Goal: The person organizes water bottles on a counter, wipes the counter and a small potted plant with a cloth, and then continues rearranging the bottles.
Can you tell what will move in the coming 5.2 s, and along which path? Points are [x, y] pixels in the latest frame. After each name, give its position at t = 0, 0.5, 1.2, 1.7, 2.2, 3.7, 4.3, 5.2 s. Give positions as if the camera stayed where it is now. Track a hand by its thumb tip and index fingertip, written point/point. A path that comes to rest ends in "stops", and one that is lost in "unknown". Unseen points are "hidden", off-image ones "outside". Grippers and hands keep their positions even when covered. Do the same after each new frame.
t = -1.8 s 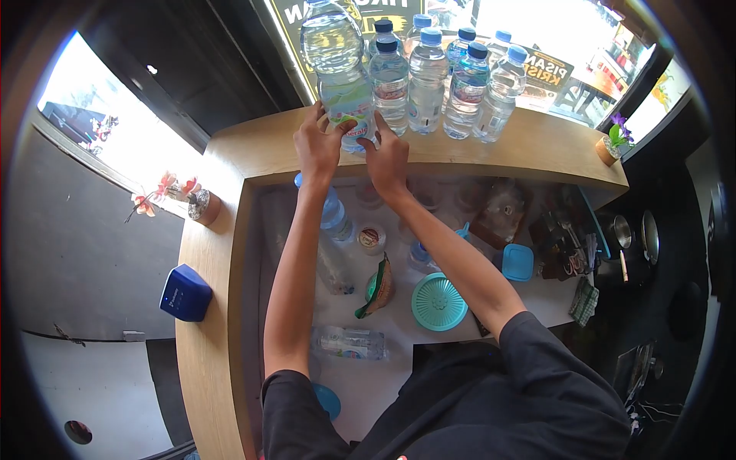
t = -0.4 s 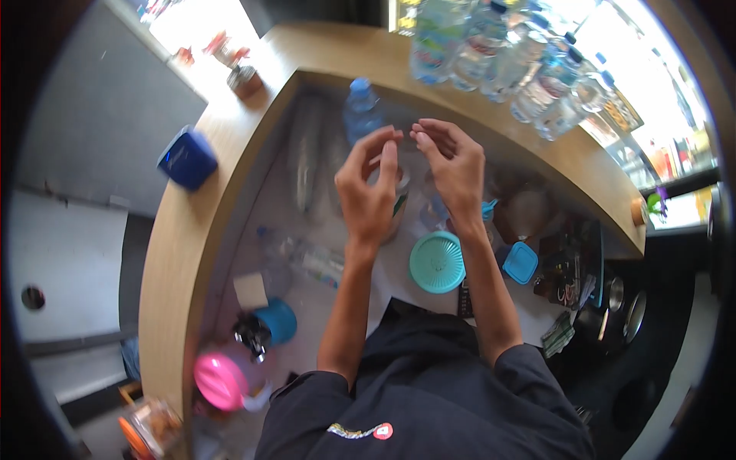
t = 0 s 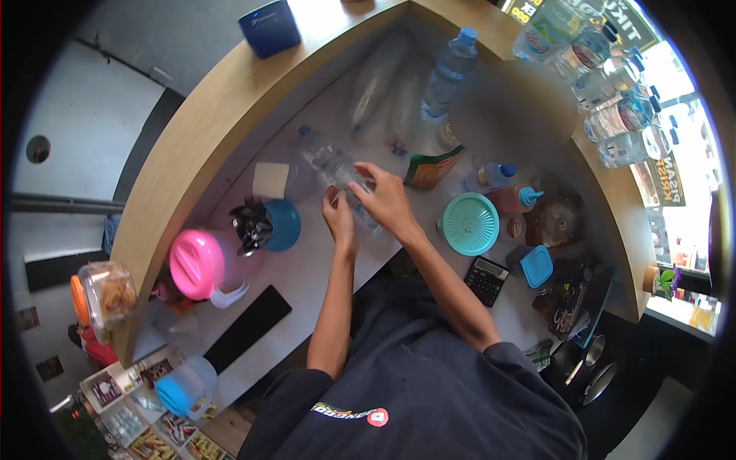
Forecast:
large water bottle with light blue cap: [338, 175] [339, 173] [341, 160] [430, 14] outside outside outside outside
left hand: [339, 189]/[338, 187] [340, 183]/[337, 183] [349, 201]/[333, 185] [387, 97]/[372, 40] outside outside outside outside
right hand: [352, 183]/[359, 165] [344, 192]/[364, 166] [353, 209]/[380, 173] [396, 117]/[465, 59] outside [497, 20]/outside [500, 38]/[509, 16] [495, 40]/[513, 19]

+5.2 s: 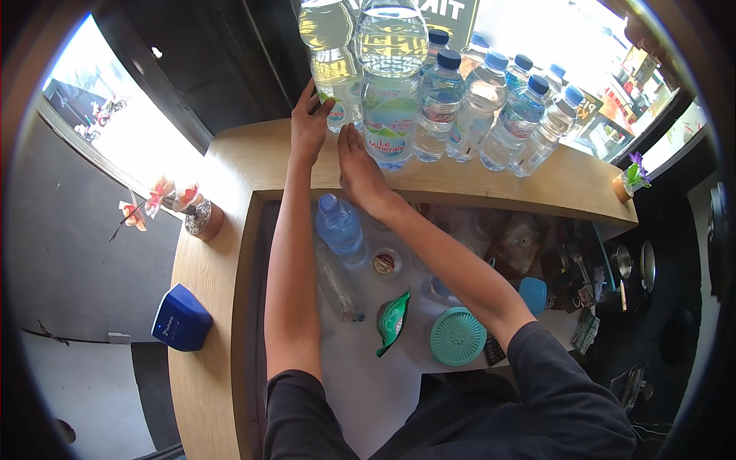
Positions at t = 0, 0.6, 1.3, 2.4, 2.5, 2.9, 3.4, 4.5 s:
large water bottle with light blue cap: [335, 67] [335, 2] stops
large water bottle with light blue cap: [342, 230] [342, 230] [344, 236] [313, 104] [318, 104] [322, 96] [330, 93] [338, 82]
left hand: [334, 100]/[317, 81] [310, 240]/[299, 223] [342, 245]/[329, 228] [286, 124]/[287, 79] [295, 122]/[298, 77] [304, 103]/[296, 77] [315, 111]/[288, 86] [333, 153]/[311, 120]
right hand: [350, 167]/[347, 128] [382, 237]/[377, 203] [343, 250]/[351, 219] [309, 114]/[318, 80] [314, 112]/[322, 81] [323, 104]/[348, 60] [340, 148]/[355, 97] [358, 190]/[353, 150]

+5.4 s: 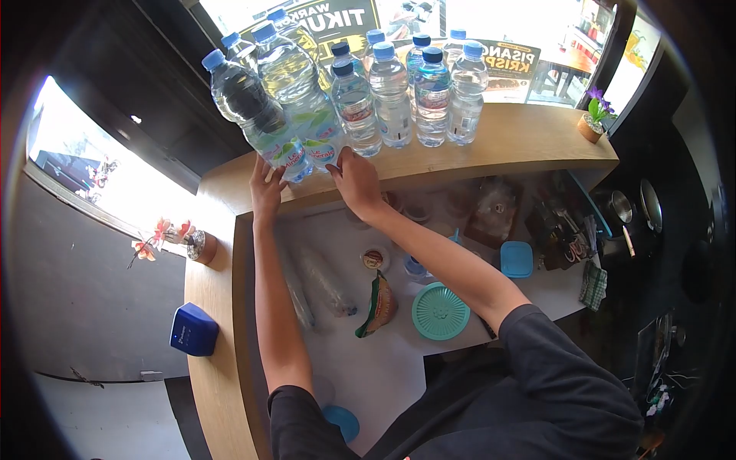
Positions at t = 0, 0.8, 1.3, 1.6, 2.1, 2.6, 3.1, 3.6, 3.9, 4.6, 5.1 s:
small water bottle with blue label and dark blue cap: [416, 268] [416, 268] [416, 268] [416, 268] [416, 268] [416, 268] [416, 268] [416, 268] [416, 268] [416, 266] [463, 225]
left hand: [283, 168]/[263, 148] [276, 178]/[268, 174] [352, 59]/[333, 46] [343, 76]/[335, 65] [347, 79]/[335, 63] [372, 134]/[342, 120] [395, 163]/[365, 155] [405, 192]/[386, 182] [418, 269]/[406, 256] [431, 274]/[405, 259] [492, 243]/[461, 206]
right hand: [329, 165]/[343, 164] [345, 146]/[354, 137] [367, 62]/[375, 46] [378, 58]/[378, 42] [384, 62]/[379, 44] [486, 63]/[496, 60] [463, 134]/[472, 106] [472, 139]/[486, 113] [456, 230]/[455, 201] [427, 266]/[423, 251] [510, 241]/[514, 182]

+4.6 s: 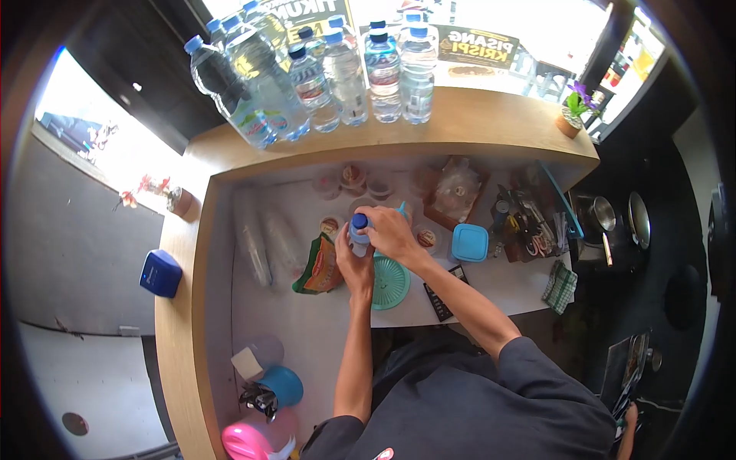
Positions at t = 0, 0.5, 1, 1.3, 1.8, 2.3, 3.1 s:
small water bottle with blue label and dark blue cap: [360, 233] [380, 186] [477, 120] [468, 63] [452, 58] [447, 60] [434, 63]
left hand: [372, 242]/[347, 224] [405, 205]/[367, 163] [504, 131]/[469, 92] [486, 64]/[458, 38] [473, 69]/[453, 64] [476, 87]/[462, 80] [459, 107]/[435, 95]
right hand: [362, 230]/[360, 216] [415, 200]/[421, 143] [485, 143]/[499, 103] [470, 74]/[483, 50] [458, 67]/[466, 50] [452, 80]/[463, 55] [446, 100]/[452, 86]

